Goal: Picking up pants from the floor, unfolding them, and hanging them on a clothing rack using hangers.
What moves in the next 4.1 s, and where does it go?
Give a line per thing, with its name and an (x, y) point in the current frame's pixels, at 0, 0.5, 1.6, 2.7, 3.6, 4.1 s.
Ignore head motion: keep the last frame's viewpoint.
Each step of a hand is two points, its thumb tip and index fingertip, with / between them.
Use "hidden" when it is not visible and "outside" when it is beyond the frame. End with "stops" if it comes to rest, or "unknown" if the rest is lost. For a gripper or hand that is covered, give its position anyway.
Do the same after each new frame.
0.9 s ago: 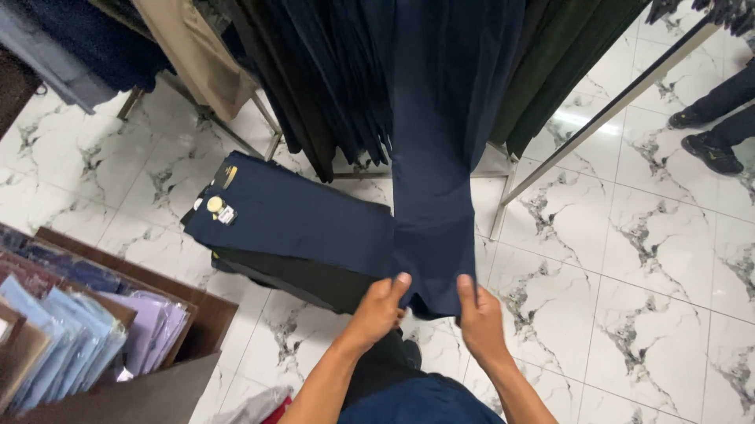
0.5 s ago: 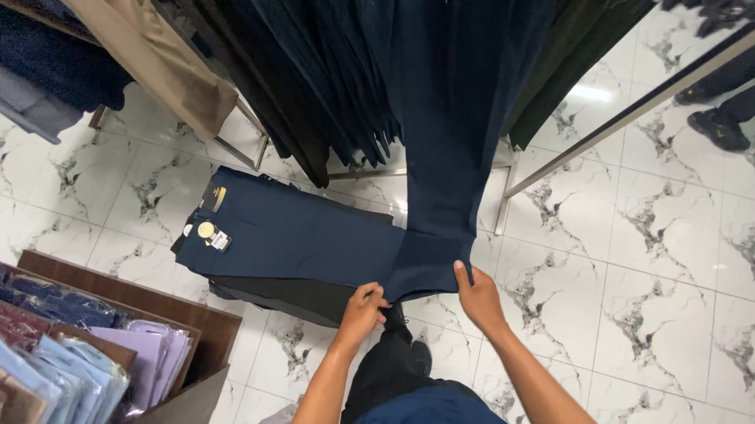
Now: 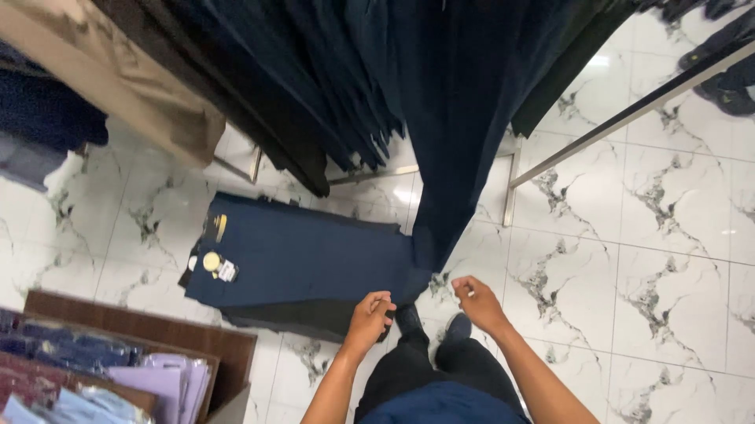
navy pants on a clip hanger: (460, 100) (460, 100) (435, 27) (397, 18) outside outside
left hand: (386, 299)/(392, 295) (449, 170)/(446, 158) outside outside outside outside
right hand: (454, 280)/(452, 287) (501, 192)/(501, 183) (551, 118)/(510, 97) outside outside outside

